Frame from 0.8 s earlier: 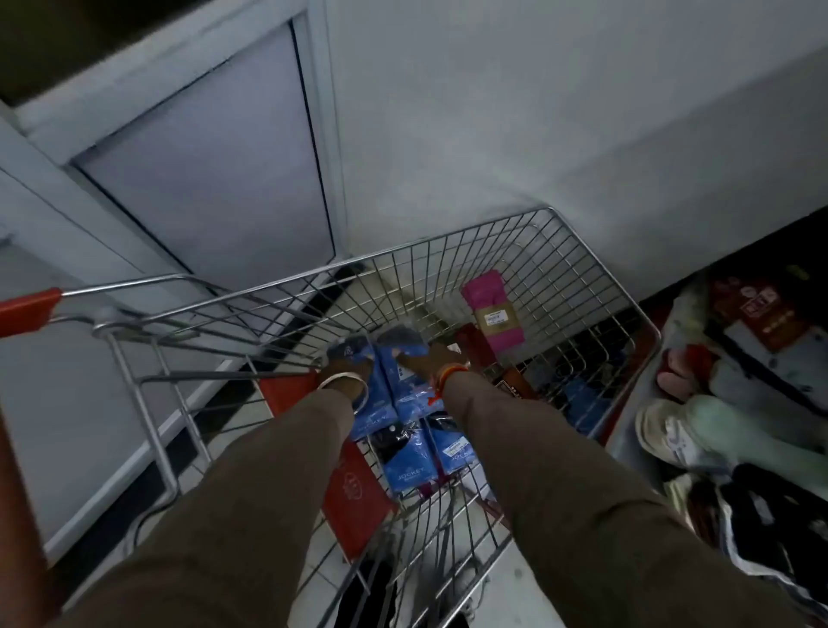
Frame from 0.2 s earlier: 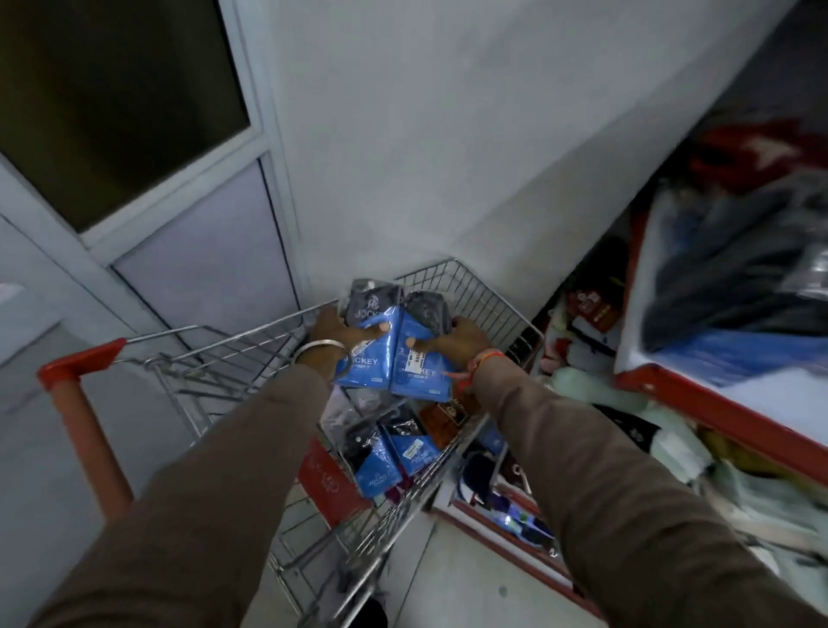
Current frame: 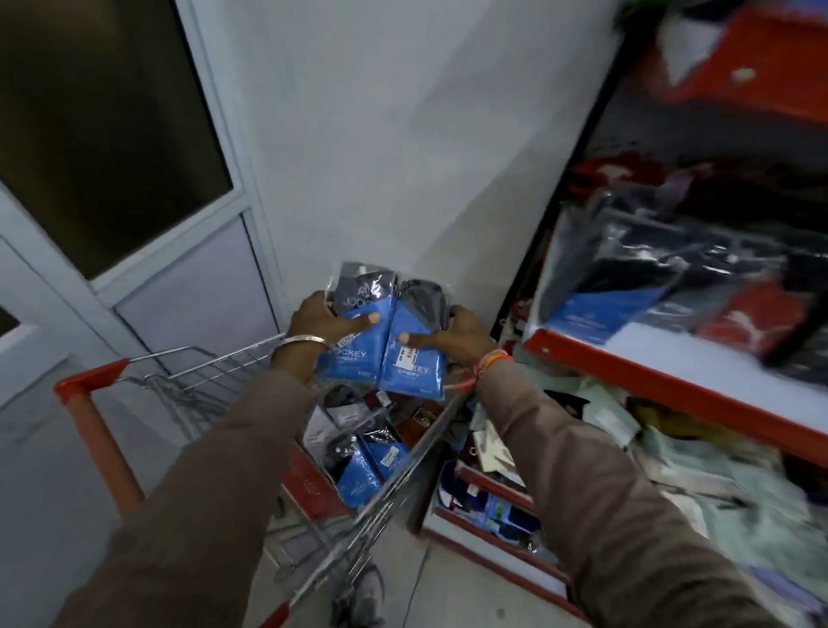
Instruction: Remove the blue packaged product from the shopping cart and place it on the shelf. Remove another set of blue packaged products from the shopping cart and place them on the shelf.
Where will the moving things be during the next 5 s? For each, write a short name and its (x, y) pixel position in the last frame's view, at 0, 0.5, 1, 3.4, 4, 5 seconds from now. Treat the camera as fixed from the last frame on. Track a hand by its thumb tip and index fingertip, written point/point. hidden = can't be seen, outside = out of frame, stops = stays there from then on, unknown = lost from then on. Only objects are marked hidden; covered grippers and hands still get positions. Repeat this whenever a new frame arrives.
blue Jockey sock pack: (358, 326) (626, 316) outside hidden outside outside
blue Jockey sock pack: (418, 339) (701, 356) outside hidden outside outside
blue Jockey sock pack: (353, 470) (353, 470) hidden (358, 470) (432, 373) (699, 323)
blue Jockey sock pack: (384, 449) (384, 449) hidden (384, 446) (509, 381) (803, 355)
left hand: (381, 318)/(358, 310) (731, 361)/(688, 302) outside (337, 440)/(326, 419) (430, 369)/(428, 324) (715, 317)/(704, 276)
right hand: (402, 340)/(414, 327) (804, 428)/(826, 371) outside (379, 422)/(374, 409) (514, 386)/(533, 341) (806, 352)/outside

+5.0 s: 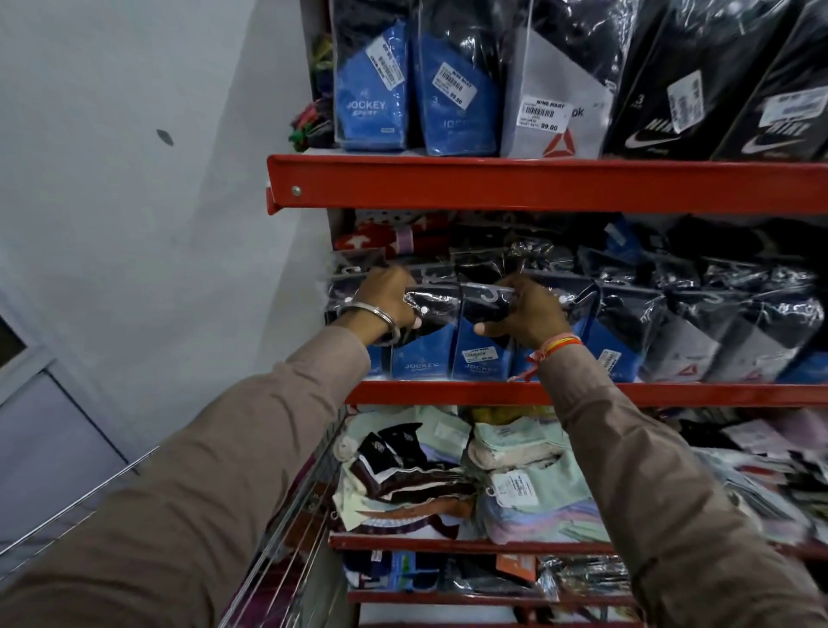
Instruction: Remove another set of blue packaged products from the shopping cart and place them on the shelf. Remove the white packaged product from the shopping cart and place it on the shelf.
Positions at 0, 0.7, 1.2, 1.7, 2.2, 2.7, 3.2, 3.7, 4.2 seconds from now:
blue Jockey sock pack: (424, 334) (421, 345) hidden hidden hidden hidden (401, 337) stops
blue Jockey sock pack: (485, 334) (473, 349) hidden hidden hidden hidden (462, 340) stops
white Reebok sock pack: (194, 575) (194, 575) (194, 575) (206, 586) (216, 569) (177, 460) (230, 294) outside (376, 73)
white Reebok sock pack: (232, 539) (232, 539) (232, 539) (238, 546) (260, 534) (239, 443) (362, 327) outside (473, 71)
left hand: (417, 328)/(404, 302) (412, 307)/(403, 275) (158, 429)/(157, 425) (164, 529)/(157, 531) (190, 546)/(170, 547) (151, 461)/(135, 427) (196, 314)/(195, 203) outside (390, 64)/(350, 28)
right hand: (477, 332)/(494, 294) (438, 304)/(439, 263) (172, 440)/(177, 418) (197, 506)/(214, 491) (222, 506)/(230, 494) (196, 432)/(205, 396) (342, 304)/(351, 243) outside (460, 29)/outside

